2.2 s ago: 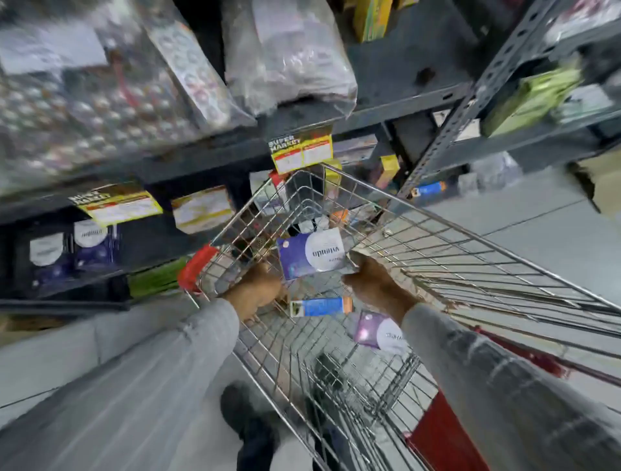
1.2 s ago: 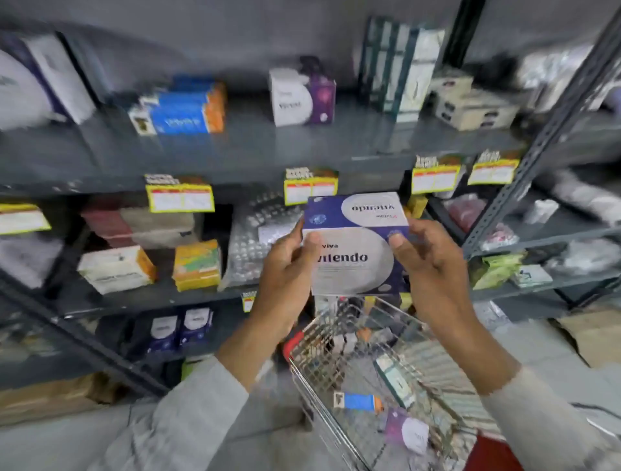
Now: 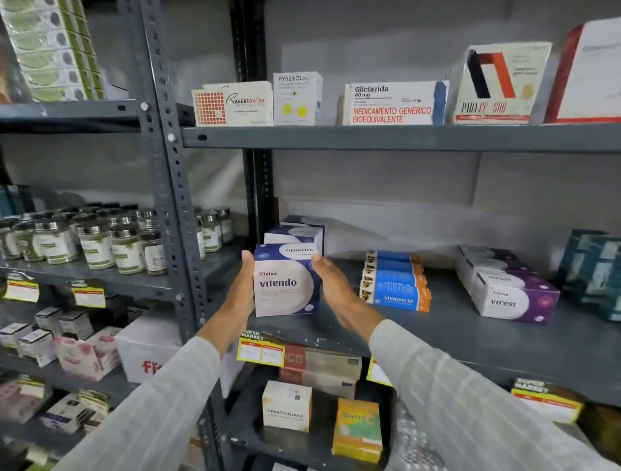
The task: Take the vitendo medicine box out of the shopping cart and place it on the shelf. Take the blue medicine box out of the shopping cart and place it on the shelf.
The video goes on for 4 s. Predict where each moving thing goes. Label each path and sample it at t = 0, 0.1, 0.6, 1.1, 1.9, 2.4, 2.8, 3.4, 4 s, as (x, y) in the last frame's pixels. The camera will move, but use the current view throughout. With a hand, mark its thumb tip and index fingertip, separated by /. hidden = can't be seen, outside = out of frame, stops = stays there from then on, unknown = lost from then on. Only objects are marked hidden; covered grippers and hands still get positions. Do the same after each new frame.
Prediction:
navy and white vitendo box: (286, 280) (285, 279) (273, 275) stops
blue and orange Vivalyn box: outside outside outside outside outside outside (474, 334) (406, 315) hidden
left hand: (247, 249)/(282, 262) (248, 253)/(279, 264) outside/(444, 437) outside outside outside/(522, 469) (395, 339)/(376, 313) (388, 335)/(365, 316) outside
right hand: (313, 254)/(302, 263) (316, 263)/(314, 261) outside outside outside outside (513, 352)/(497, 322) (438, 327)/(426, 303) outside

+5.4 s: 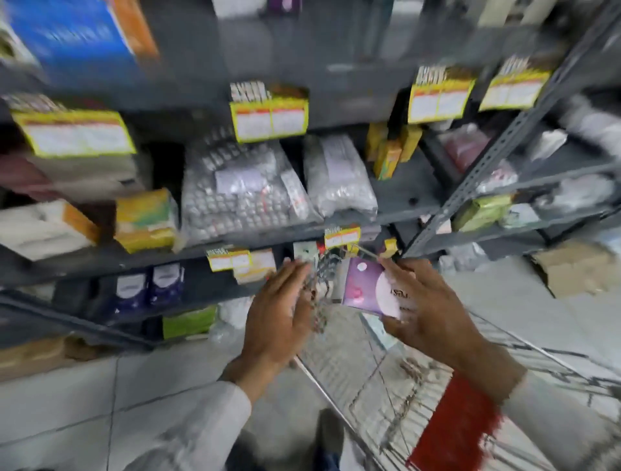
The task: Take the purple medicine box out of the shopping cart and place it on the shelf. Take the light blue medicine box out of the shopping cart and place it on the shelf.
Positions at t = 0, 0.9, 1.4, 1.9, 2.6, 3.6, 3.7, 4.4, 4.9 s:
purple and white virest box: (376, 288) (256, 4) (259, 8) stops
light blue and white slim box: (378, 330) (378, 330) (378, 330) (381, 320) (366, 321) outside outside outside outside
left hand: (304, 293)/(307, 264) (205, 72)/(190, 43) (281, 215)/(282, 178) (338, 354)/(331, 329) (329, 361)/(325, 345) (172, 70)/(184, 40) (177, 70)/(185, 54) (186, 63)/(189, 55) (187, 65)/(187, 53)
right hand: (386, 321)/(384, 260) (263, 14)/outside (346, 162)/(339, 147) (393, 341)/(395, 328) (370, 338)/(374, 333) outside outside (400, 20)/outside (405, 23)/outside

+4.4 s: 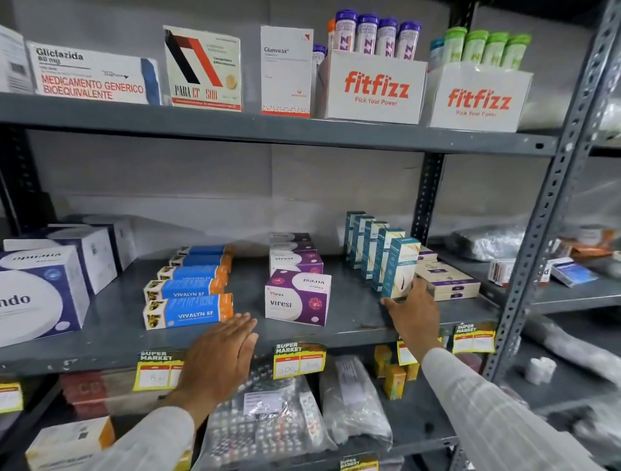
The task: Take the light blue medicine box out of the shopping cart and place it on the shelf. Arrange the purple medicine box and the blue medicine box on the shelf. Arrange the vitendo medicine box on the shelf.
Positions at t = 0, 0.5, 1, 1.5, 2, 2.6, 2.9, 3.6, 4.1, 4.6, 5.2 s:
blue and orange Vivalyn box: (188, 311) (188, 311) (188, 311) (188, 311) (188, 311) (187, 311) (183, 309) (175, 309) (164, 309) stops
left hand: (253, 335)/(252, 322) (253, 335)/(252, 321) (253, 335)/(253, 321) (253, 334)/(254, 319) (253, 333)/(254, 316) (107, 335)/(110, 329) (106, 337)/(113, 325) (109, 341)/(113, 326) (28, 328)/(41, 310) outside outside
right hand: (381, 301)/(406, 288) (385, 302)/(409, 288) (308, 303)/(317, 278) (320, 294)/(322, 275) (315, 295)/(320, 275) (207, 315)/(208, 289) (200, 312)/(205, 298) (190, 315)/(199, 298) (173, 310)/(183, 289) (29, 325)/(40, 277) (17, 329)/(47, 281)

